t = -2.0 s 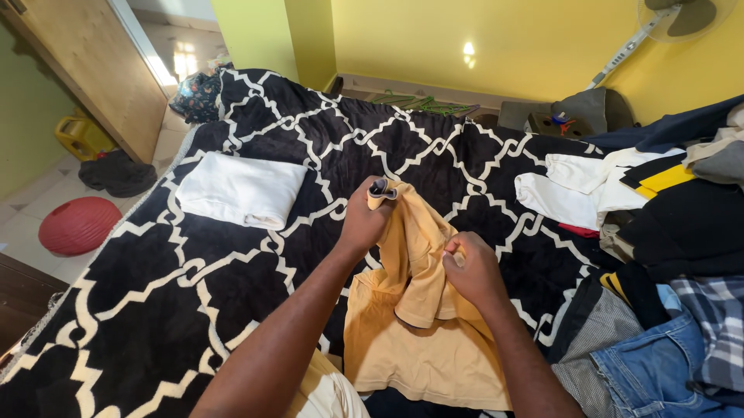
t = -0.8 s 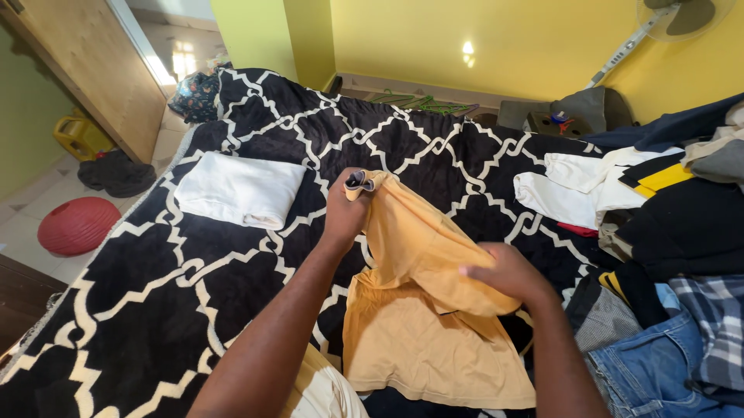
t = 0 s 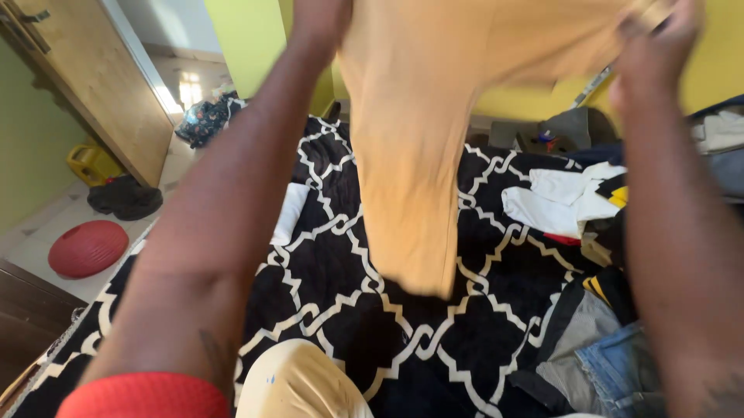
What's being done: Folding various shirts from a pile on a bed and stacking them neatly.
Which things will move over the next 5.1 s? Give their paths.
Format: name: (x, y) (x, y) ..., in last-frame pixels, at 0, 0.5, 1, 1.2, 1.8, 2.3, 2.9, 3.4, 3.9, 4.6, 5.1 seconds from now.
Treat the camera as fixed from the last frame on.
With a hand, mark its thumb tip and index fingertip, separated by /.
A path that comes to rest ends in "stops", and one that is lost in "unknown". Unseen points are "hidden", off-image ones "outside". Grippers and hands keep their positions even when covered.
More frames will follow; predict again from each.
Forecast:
peach t-shirt: (413, 110) (451, 204) (420, 307) (418, 295) (415, 290) (416, 281) (419, 286) stops
left hand: (373, 40)/(363, 29) (359, 185)/(365, 176) (382, 390)/(384, 386) (410, 340)/(411, 339) (396, 298)/(384, 295) (394, 309)/(387, 295) (389, 307)/(385, 286) (391, 307)/(387, 286) stops
right hand: (621, 34)/(648, 10) (614, 238)/(615, 222) (541, 375)/(531, 369) (488, 339)/(479, 337) (450, 234)/(457, 222) (427, 194)/(433, 194) (450, 195)/(458, 195) (436, 254)/(449, 247) (442, 285)/(453, 271) (447, 265)/(462, 262) (458, 259)/(464, 253)

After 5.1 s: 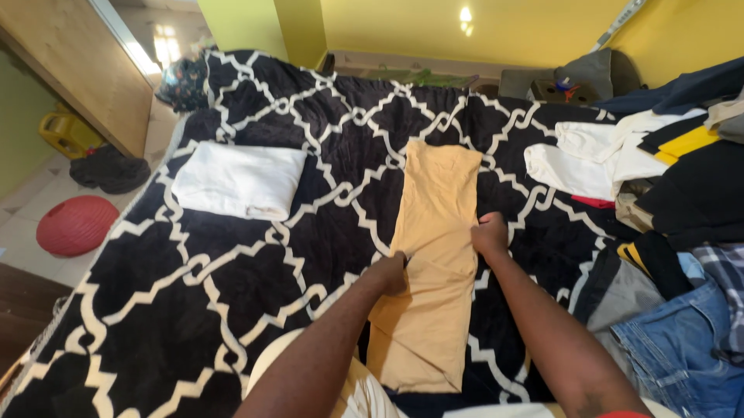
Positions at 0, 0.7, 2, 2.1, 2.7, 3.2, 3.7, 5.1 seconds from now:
left hand: (403, 286)/(400, 267) (399, 302)/(398, 271) (413, 299)/(412, 291) (398, 300)/(393, 292) (396, 284)/(382, 287) (411, 268)/(419, 260) (433, 326)/(447, 322) (409, 290)/(412, 297)
right hand: (475, 226)/(481, 219) (418, 290)/(421, 278) (443, 268)/(446, 262) (442, 269)/(446, 264) (410, 398)/(399, 323) (439, 347)/(404, 325) (491, 319)/(434, 308) (466, 300)/(463, 298)

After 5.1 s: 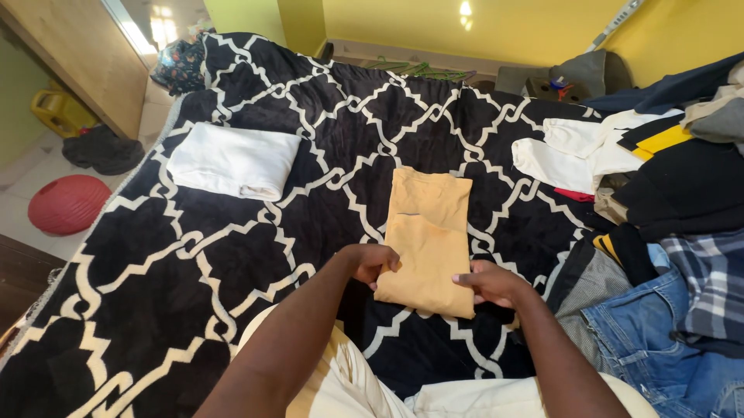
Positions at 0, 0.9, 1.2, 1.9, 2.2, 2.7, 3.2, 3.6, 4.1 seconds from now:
peach t-shirt: (428, 244) (427, 254) (426, 254) (428, 245) (435, 280) (434, 267) stops
left hand: (397, 269)/(400, 278) (385, 313)/(372, 310) (385, 311)/(364, 313) (421, 277)/(428, 280) (435, 291)/(427, 311) (392, 223)/(404, 253) (400, 240)/(387, 238) (398, 235)/(395, 241) (401, 234)/(385, 240)
right hand: (450, 280)/(448, 278) (447, 301)/(457, 300) (411, 353)/(400, 294) (434, 314)/(404, 294) (453, 324)/(436, 321) (465, 239)/(482, 217) (457, 248)/(482, 232) (458, 246)/(479, 232) (472, 244)/(488, 239)

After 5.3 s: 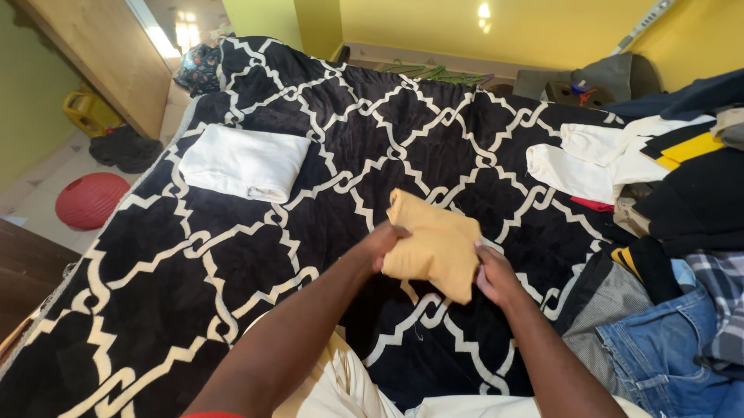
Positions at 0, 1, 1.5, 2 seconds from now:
peach t-shirt: (432, 245) (238, 154) (235, 146) (235, 146)
left hand: (416, 233)/(413, 225) (230, 175)/(217, 181) (229, 168)/(203, 153) (257, 199)/(239, 179)
right hand: (475, 239)/(471, 242) (472, 254)/(472, 251) (470, 254)/(469, 251) (468, 259)/(466, 258)

